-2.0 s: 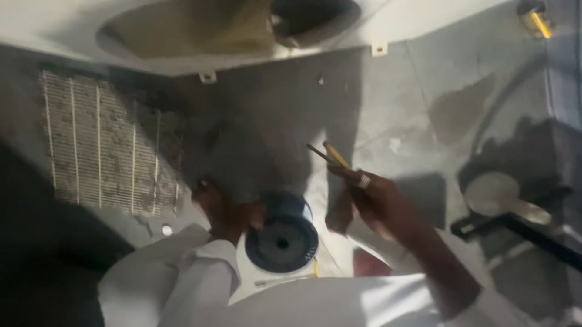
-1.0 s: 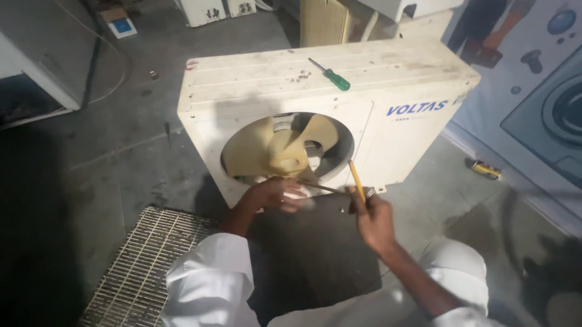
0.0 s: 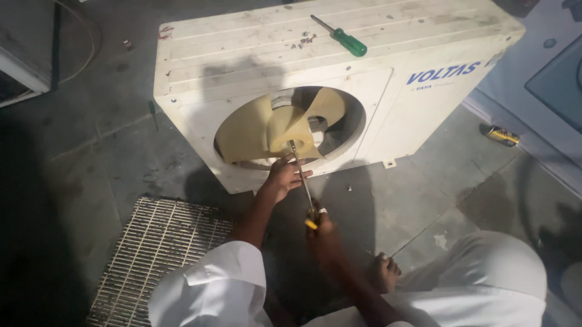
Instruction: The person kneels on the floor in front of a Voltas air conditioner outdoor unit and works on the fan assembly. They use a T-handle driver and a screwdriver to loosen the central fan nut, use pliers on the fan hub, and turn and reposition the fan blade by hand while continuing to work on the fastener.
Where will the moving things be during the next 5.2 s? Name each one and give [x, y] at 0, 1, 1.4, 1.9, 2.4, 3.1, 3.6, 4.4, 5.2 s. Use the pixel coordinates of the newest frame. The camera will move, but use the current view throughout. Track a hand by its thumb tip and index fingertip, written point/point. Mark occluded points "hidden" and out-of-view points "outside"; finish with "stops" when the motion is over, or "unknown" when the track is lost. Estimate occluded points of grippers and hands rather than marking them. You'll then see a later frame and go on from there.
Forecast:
beige plastic fan blade: [286, 131] [289, 125] [286, 126] [286, 126] [288, 125] [296, 122] [289, 126] [291, 124] [287, 127]
left hand: [296, 161]/[299, 156] [280, 141]/[282, 125] [269, 146]/[270, 129] [267, 156]/[270, 154] [280, 142]/[253, 139] [257, 131]/[254, 117] [247, 146]/[217, 146] [270, 162]/[264, 135] [279, 186]/[270, 176]
right hand: [311, 223]/[314, 204] [307, 221]/[307, 215] [309, 209]/[305, 213] [310, 209]/[306, 214] [313, 211]/[307, 214] [308, 210]/[306, 210] [306, 207]/[304, 216] [305, 220]/[308, 212] [307, 211]/[308, 201]

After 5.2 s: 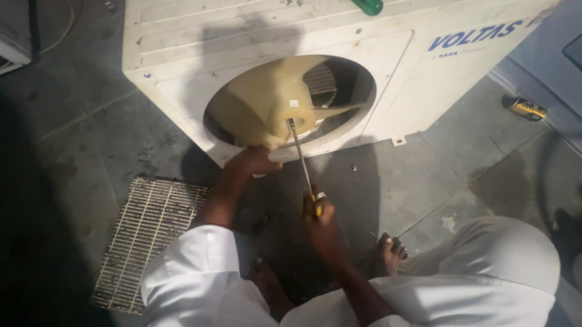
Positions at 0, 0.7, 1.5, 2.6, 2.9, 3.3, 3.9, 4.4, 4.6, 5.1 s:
left hand: [277, 168]/[268, 156] [265, 115]/[238, 112] [328, 122]/[318, 91] [278, 124]/[275, 107] [274, 123]/[271, 106] [271, 119]/[266, 101] [268, 120]/[272, 96] [281, 179]/[278, 168] [280, 178]/[276, 165] [276, 173]/[269, 164]
right hand: [307, 198]/[308, 186] [321, 188]/[323, 205] [313, 194]/[312, 206] [311, 193]/[307, 197] [313, 190]/[309, 198] [313, 190]/[312, 201] [315, 192]/[316, 204] [315, 193]/[318, 213] [332, 203]/[314, 208] [322, 190]/[314, 191]

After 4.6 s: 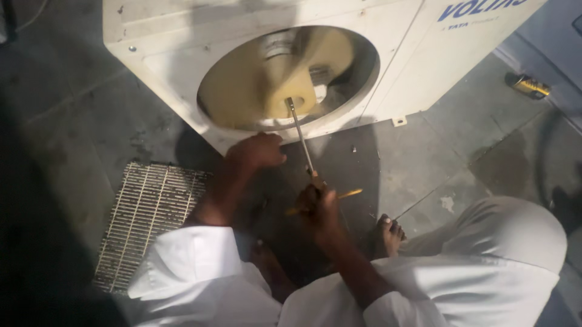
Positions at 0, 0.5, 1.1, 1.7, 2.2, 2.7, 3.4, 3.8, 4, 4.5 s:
left hand: [280, 161]/[275, 148] [275, 157]/[268, 147] [279, 137]/[260, 95] [289, 109]/[258, 88] [280, 108]/[234, 94] [282, 105]/[245, 96] [281, 114]/[282, 81] [274, 114]/[274, 75] [275, 115]/[279, 78] [277, 112]/[283, 78]
right hand: [334, 186]/[316, 191] [322, 173]/[315, 174] [323, 171]/[316, 170] [323, 171]/[318, 170] [323, 175]/[316, 169] [323, 174]/[317, 170] [317, 173]/[313, 171] [323, 177]/[312, 169] [322, 175]/[314, 170] [321, 171]/[313, 168]

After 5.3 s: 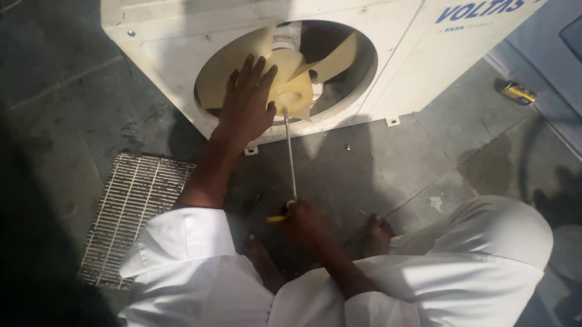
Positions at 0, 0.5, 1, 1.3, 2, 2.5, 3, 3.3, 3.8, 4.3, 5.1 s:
yellow T-handle socket wrench: [292, 169] [302, 197] stops
blue-handled pliers: hidden hidden hidden hidden hidden [430, 102] [287, 141] [293, 128] [303, 126] [296, 124] [298, 123]
left hand: [271, 106]/[272, 69] [273, 111]/[275, 76] [276, 111]/[279, 76] [273, 111]/[274, 76] [274, 114]/[274, 77] [304, 89]/[324, 118] [283, 106]/[286, 115] [295, 102]/[298, 108] [278, 74]/[275, 60] [281, 73]/[283, 62] [287, 71]/[284, 47]
right hand: [287, 218]/[287, 216] [295, 230]/[302, 225] [429, 226]/[432, 206] [475, 231]/[477, 222] [457, 229]/[460, 218] [433, 127]/[433, 85] [295, 151]/[297, 153] [294, 151]/[296, 143] [307, 148]/[302, 132] [299, 145]/[296, 130] [302, 139]/[300, 130]

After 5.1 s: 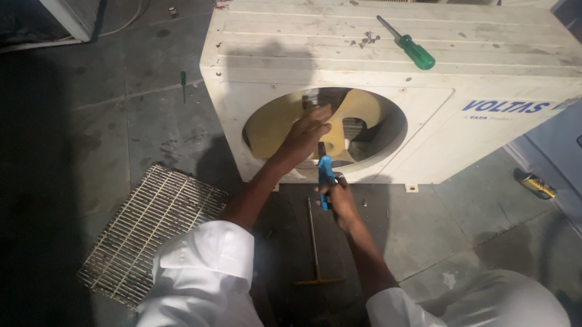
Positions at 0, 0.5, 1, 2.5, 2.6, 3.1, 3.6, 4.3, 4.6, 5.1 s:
left hand: [327, 127]/[327, 108] [321, 131]/[319, 110] [334, 127]/[332, 105] [300, 129]/[295, 119] [294, 132]/[288, 118] [280, 166]/[281, 141] [307, 170]/[316, 157] [294, 200]/[300, 186] [311, 186]/[313, 174] [312, 178]/[316, 169]
right hand: [326, 187]/[325, 179] [327, 184]/[322, 181] [321, 194]/[318, 179] [328, 184]/[328, 171] [329, 183]/[324, 178] [325, 193]/[316, 180] [327, 195]/[318, 182] [325, 194]/[315, 185] stops

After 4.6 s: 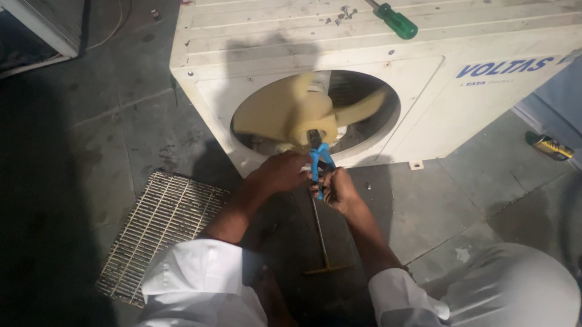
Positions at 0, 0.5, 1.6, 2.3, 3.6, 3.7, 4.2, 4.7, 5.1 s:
left hand: [309, 175]/[311, 162] [309, 167]/[312, 157] [305, 167]/[308, 151] [312, 162]/[314, 156] [282, 158]/[278, 136] [295, 189]/[291, 176] [310, 158]/[319, 146] [319, 150]/[327, 133] [298, 149]/[309, 126]

